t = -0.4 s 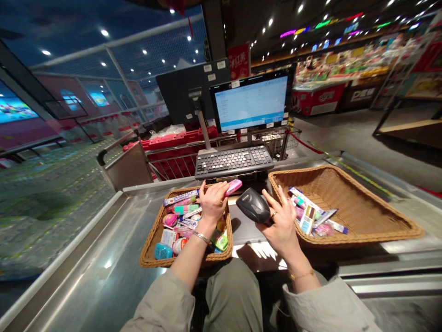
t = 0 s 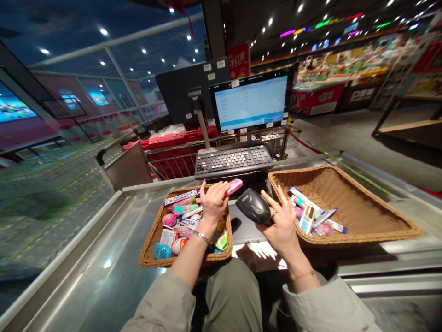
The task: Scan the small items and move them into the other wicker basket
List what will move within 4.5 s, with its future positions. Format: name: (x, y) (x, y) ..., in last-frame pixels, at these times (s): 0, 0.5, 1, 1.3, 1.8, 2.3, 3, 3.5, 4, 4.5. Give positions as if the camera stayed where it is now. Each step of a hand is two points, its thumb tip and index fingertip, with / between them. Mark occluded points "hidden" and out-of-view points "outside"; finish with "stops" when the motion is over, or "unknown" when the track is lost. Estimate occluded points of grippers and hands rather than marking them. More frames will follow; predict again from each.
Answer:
black handheld barcode scanner: (253, 206) (254, 207) (268, 200) (298, 195) (341, 197) (337, 198) (289, 197) (278, 199) stops
pink oval candy case: (234, 186) (235, 186) (242, 183) (261, 180) (291, 184) (302, 193) (320, 207) stops
white candy stick with blue end: (193, 213) (193, 213) (193, 213) (193, 213) (193, 213) (193, 213) (193, 213) (193, 213) (203, 204) (203, 204)
left hand: (228, 193)/(231, 186) (229, 192)/(233, 186) (234, 190)/(239, 182) (254, 185)/(258, 178) (283, 190)/(288, 182) (287, 209)/(283, 184) (206, 211)/(203, 199) (202, 210)/(202, 203) (211, 205)/(209, 200) (209, 205)/(207, 201)
right hand: (259, 218)/(256, 211) (259, 218)/(257, 212) (270, 212)/(270, 199) (293, 206)/(304, 190) (325, 207)/(345, 200) (321, 206)/(338, 201) (281, 208)/(291, 197) (270, 210)/(279, 198) stops

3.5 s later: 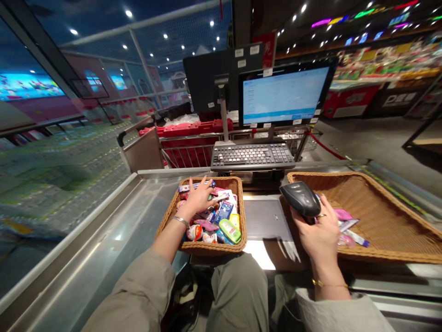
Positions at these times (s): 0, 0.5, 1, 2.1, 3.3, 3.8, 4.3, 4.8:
black handheld barcode scanner: (301, 199) (301, 200) (303, 199) (302, 200) (295, 202) (285, 205) stops
white candy stick with blue end: (221, 196) (225, 194) (224, 194) (219, 199) (250, 180) (254, 181) stops
left hand: (216, 201)/(216, 194) (224, 197)/(222, 192) (223, 196)/(221, 192) (214, 202)/(210, 198) (240, 186)/(239, 184) (245, 188)/(244, 186) stops
right hand: (292, 209)/(303, 198) (294, 210)/(303, 202) (296, 211)/(304, 201) (294, 211)/(302, 204) (293, 213)/(298, 203) (290, 219)/(288, 211) (287, 219)/(286, 214) (288, 219)/(287, 214)

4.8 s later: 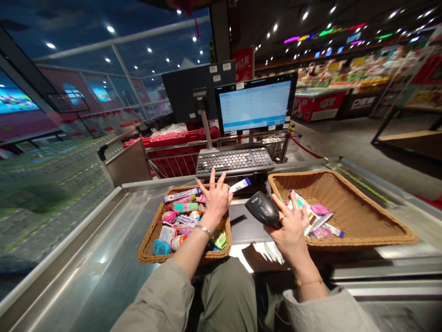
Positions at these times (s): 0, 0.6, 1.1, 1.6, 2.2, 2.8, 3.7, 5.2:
black handheld barcode scanner: (262, 208) (279, 204) (320, 202) (343, 205) (312, 199) (249, 188) (237, 193) (241, 199)
white candy stick with blue end: (240, 185) (248, 184) (267, 190) (300, 201) stops
red and blue candy packet: hidden hidden hidden hidden hidden hidden (205, 210) (226, 188)
left hand: (231, 193)/(231, 192) (240, 190)/(239, 190) (260, 188)/(260, 188) (289, 194)/(304, 185) (253, 202)/(255, 187) (211, 211)/(207, 202) (210, 222)/(212, 210) (216, 193)/(219, 188)
right hand: (268, 220)/(266, 215) (279, 216)/(282, 204) (311, 211)/(329, 199) (328, 213)/(349, 208) (301, 208)/(316, 198) (252, 199)/(251, 192) (242, 203)/(240, 197) (245, 211)/(244, 202)

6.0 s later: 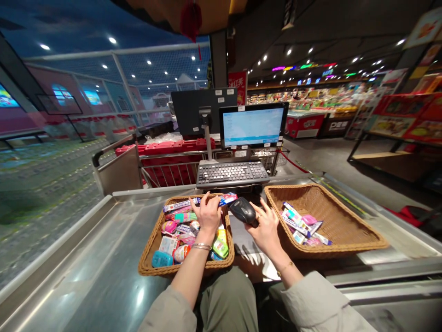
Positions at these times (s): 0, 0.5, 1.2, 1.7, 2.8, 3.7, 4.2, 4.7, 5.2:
black handheld barcode scanner: (243, 211) (249, 208) (286, 199) (320, 202) (279, 197) (272, 200) (271, 201) (267, 203) (255, 209)
red and blue candy packet: (228, 198) (229, 197) (259, 193) (293, 198) hidden hidden hidden hidden hidden
flat pink and white packet: (216, 217) (216, 217) (216, 217) (216, 217) (216, 217) (217, 222) (214, 220) (210, 205) (222, 200)
left hand: (217, 204)/(221, 199) (218, 203)/(222, 198) (249, 197)/(252, 191) (281, 203)/(290, 194) (216, 209)/(220, 198) (216, 218)/(221, 218) (202, 214)/(209, 209) (195, 207)/(201, 196) (206, 200)/(214, 190)
right hand: (247, 222)/(245, 214) (253, 219)/(250, 213) (284, 209)/(286, 201) (315, 213)/(319, 209) (277, 208)/(280, 204) (270, 211)/(273, 205) (268, 211)/(271, 205) (265, 212)/(267, 207) (261, 219)/(259, 212)

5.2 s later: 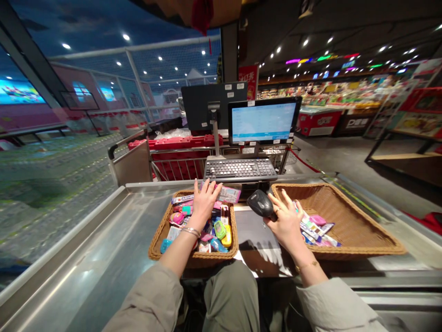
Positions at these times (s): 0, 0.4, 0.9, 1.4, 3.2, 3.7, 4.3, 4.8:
black handheld barcode scanner: (261, 205) (258, 207) (257, 207) (259, 206) (355, 208) (323, 202) (292, 196) (292, 196)
flat pink and white packet: (229, 195) (235, 194) (237, 193) (240, 193) (315, 227) stops
left hand: (213, 194)/(221, 184) (219, 194)/(227, 184) (221, 193)/(229, 182) (222, 193)/(231, 182) (285, 200)/(295, 190) (250, 206)/(254, 192) (218, 208)/(227, 205) (222, 213)/(226, 215)
right hand: (267, 215)/(265, 208) (266, 216)/(262, 209) (265, 216)/(262, 209) (268, 216)/(264, 208) (344, 215)/(351, 213) unknown

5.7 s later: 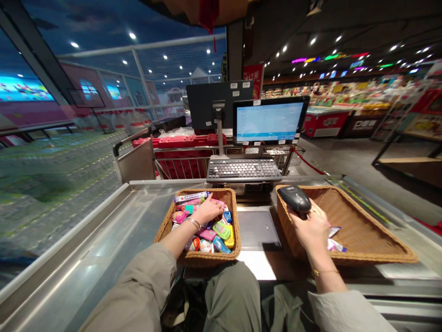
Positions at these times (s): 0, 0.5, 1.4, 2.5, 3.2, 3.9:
black handheld barcode scanner: (294, 199) (288, 199) (259, 206) (260, 207) (283, 202) (323, 203)
long pink candy box: (218, 204) (220, 204) (241, 191) (245, 191) (257, 192) (285, 199)
left hand: (217, 212)/(221, 215) (208, 201)/(212, 196) (228, 196)/(229, 186) (235, 196)/(235, 186) (245, 196)/(246, 186) (267, 196)/(275, 188)
right hand: (289, 207)/(293, 204) (283, 209)/(288, 205) (267, 215)/(264, 211) (269, 217)/(265, 210) (285, 212)/(285, 206) (319, 213)/(324, 209)

